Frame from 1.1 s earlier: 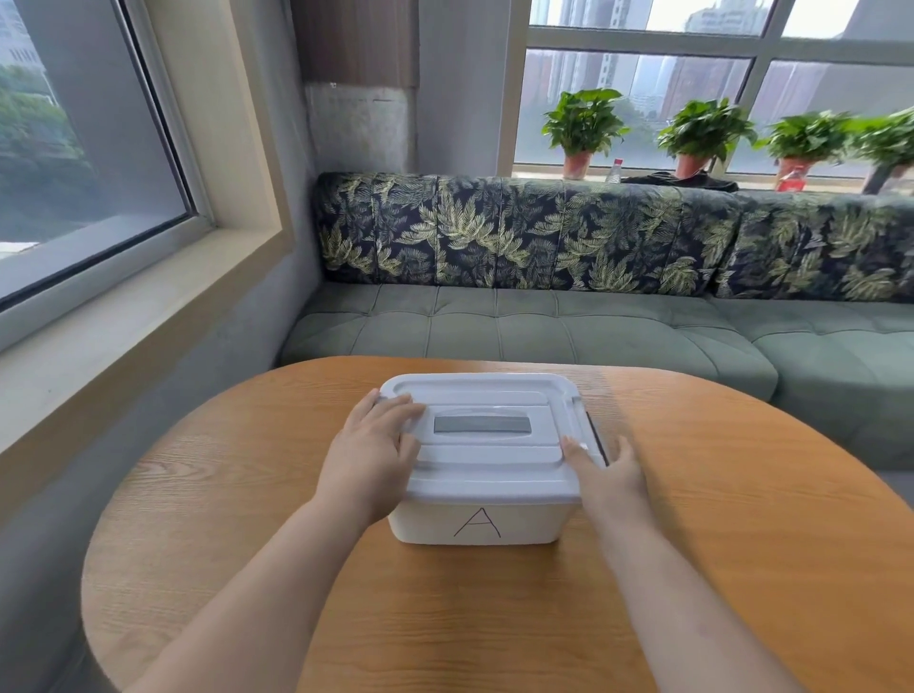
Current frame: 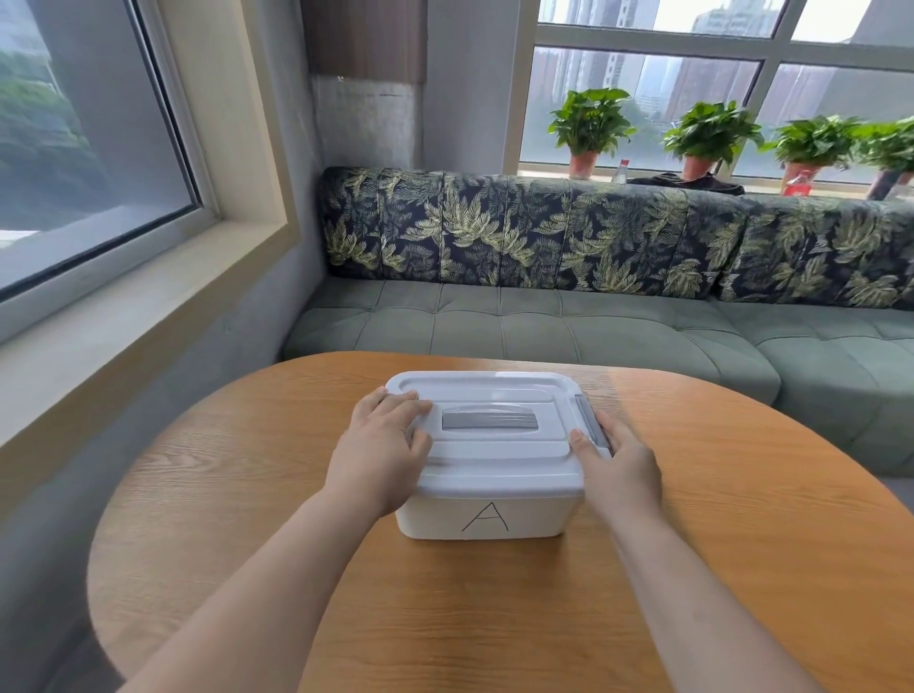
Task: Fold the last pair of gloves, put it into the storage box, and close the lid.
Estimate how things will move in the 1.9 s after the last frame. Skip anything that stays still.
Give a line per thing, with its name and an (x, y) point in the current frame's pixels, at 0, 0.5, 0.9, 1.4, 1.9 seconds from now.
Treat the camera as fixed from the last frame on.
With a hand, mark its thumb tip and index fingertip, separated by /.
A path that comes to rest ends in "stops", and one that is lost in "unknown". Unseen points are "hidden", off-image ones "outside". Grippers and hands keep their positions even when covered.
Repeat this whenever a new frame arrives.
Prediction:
white lidded storage box marked A: (488, 450) (457, 458) (369, 472) (267, 466) (252, 449)
left hand: (417, 423)/(428, 398) (408, 428)/(392, 423) (351, 455)/(362, 415) (265, 443)/(266, 408) (257, 417)/(241, 397)
right hand: (577, 430)/(594, 409) (541, 414)/(547, 392) (452, 394)/(446, 372) (329, 385)/(357, 354) (296, 385)/(321, 357)

